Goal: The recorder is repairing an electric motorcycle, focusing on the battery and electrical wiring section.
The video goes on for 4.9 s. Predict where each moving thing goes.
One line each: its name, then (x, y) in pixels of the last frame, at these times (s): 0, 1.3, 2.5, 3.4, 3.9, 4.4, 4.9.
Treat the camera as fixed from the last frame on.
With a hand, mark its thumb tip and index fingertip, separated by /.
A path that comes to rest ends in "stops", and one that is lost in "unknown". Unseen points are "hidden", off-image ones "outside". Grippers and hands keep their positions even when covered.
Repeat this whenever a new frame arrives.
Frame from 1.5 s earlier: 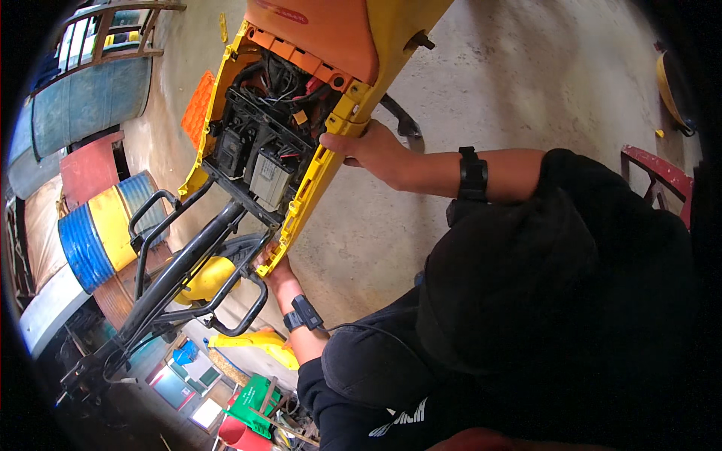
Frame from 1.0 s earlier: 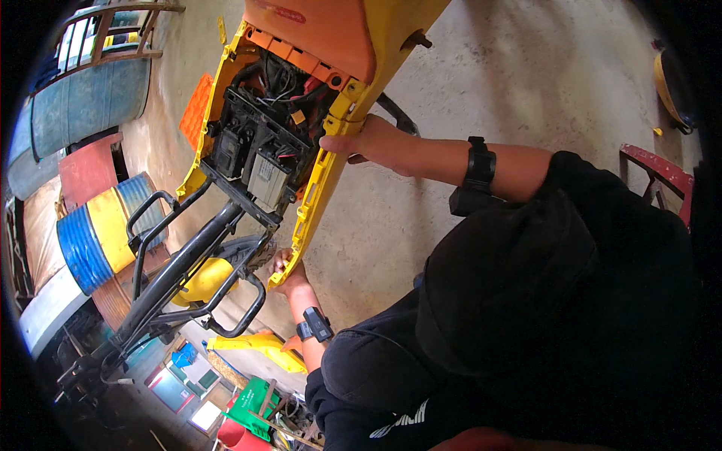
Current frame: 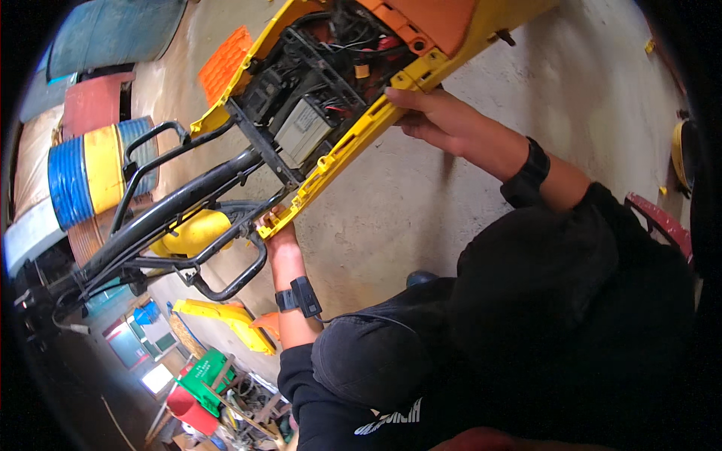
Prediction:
long yellow plastic side panel: (335, 161) (349, 155) (345, 155) (342, 153) (345, 159) (335, 154) (330, 164)
worn red wooden chair: (668, 230) (668, 230) (668, 230) (660, 367) (637, 395) (637, 404) hidden
left hand: (256, 214)/(255, 213) (274, 204)/(278, 203) (422, 105)/(405, 97) (417, 96)/(388, 88) (419, 95)/(388, 87) (426, 94)/(392, 88) (421, 107)/(390, 100)
right hand: (393, 92)/(393, 94) (408, 92)/(407, 95) (463, 137)/(463, 118) (627, 313)/(635, 301) (597, 374)/(605, 365) (605, 338)/(612, 333) (673, 174)/(685, 164)

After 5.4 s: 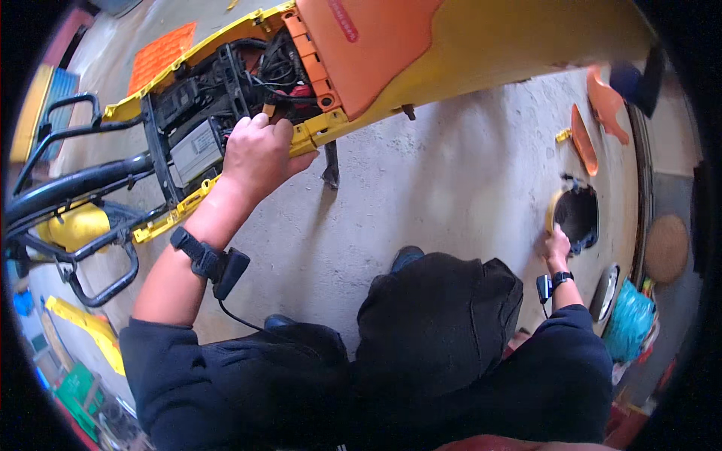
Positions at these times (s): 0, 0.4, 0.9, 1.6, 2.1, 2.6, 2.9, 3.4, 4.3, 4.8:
yellow helmet with black lining: (574, 218) (495, 180) (441, 185) stops
left hand: (305, 153)/(281, 140) (305, 150)/(278, 139) (305, 153)/(275, 143) (304, 154)/(272, 143) (304, 152)/(272, 142) (308, 152)/(279, 140) (315, 151)/(285, 136) (328, 145)/(298, 122) (334, 137)/(306, 121) (337, 137)/(309, 120)
right hand: (548, 232)/(553, 230) (480, 235)/(485, 220) (436, 250)/(435, 229) (440, 186)/(440, 167) (447, 170)/(443, 162) (451, 166)/(446, 164) (437, 156)/(431, 144) (357, 120)/(353, 106) (354, 123)/(352, 109) (354, 117)/(342, 104)

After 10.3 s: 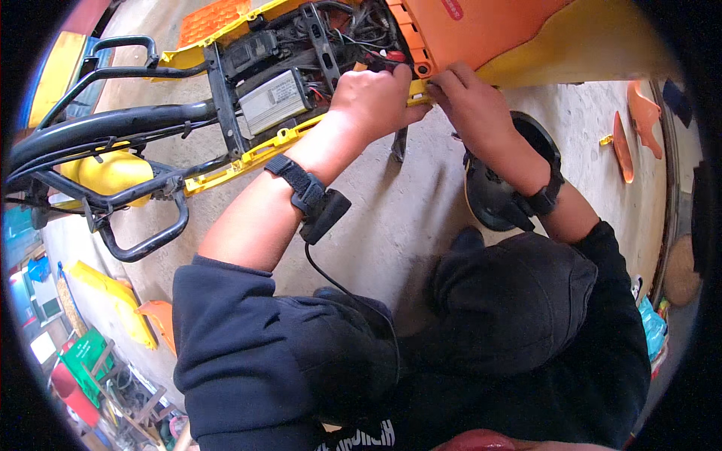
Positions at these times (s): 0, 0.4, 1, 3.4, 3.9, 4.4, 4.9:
long yellow plastic side panel: (291, 134) (291, 134) (290, 135) (271, 144) (282, 141) (283, 138) (287, 135)
small black screw: hidden hidden (429, 84) hidden (417, 95) stops
small black screw: hidden hidden hidden hidden (480, 140) (408, 83) (394, 81)
left hand: (429, 111)/(393, 84) (428, 109)/(395, 78) (428, 109)/(395, 75) (366, 125)/(338, 109) (382, 125)/(355, 113) (384, 120)/(356, 108) (396, 115)/(381, 88)
right hand: (445, 97)/(437, 79) (443, 96)/(435, 81) (444, 97)/(438, 78) (493, 153)/(493, 149) (491, 137)/(491, 131) (424, 89)/(418, 75) (402, 75)/(399, 66)

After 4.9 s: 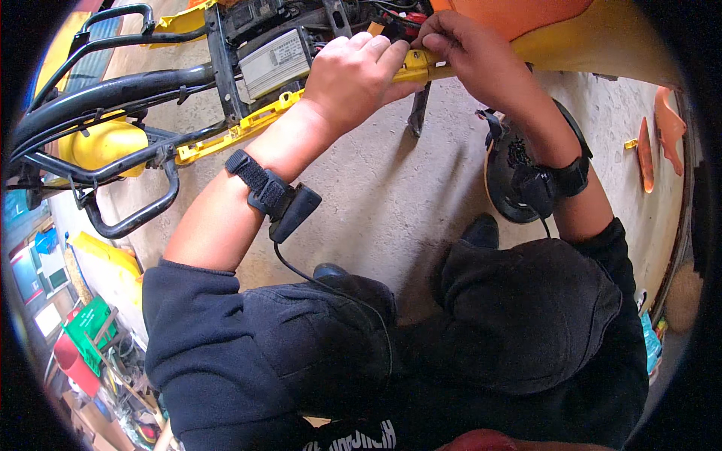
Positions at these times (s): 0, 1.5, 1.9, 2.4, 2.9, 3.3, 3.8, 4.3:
left hand: (415, 84)/(398, 53) (415, 86)/(400, 59) (418, 86)/(397, 60) (417, 87)/(399, 52) (417, 87)/(391, 60) (421, 89)/(392, 66) stops
right hand: (424, 40)/(420, 30) (438, 66)/(431, 52) (439, 57)/(428, 45) (438, 58)/(426, 48) (431, 59)/(423, 44) (431, 68)/(421, 53) (427, 57)/(419, 45) (426, 58)/(423, 46)

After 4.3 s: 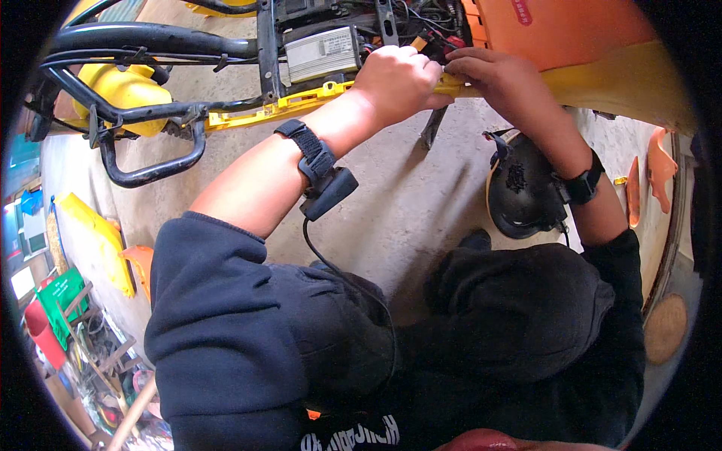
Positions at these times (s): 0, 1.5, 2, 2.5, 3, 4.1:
long yellow plastic side panel: (329, 91) (366, 91) (363, 96) (324, 91) (325, 99) (342, 92)
left hand: (445, 102)/(423, 78) (427, 88)/(431, 58) (432, 99)/(428, 60) (429, 102)/(431, 59) (439, 99)/(446, 63) (440, 91)/(431, 76)
right hand: (460, 77)/(460, 66) (414, 112)/(406, 93) (421, 96)/(419, 79) (416, 100)/(427, 82) (420, 105)/(431, 85) (459, 81)/(452, 71)

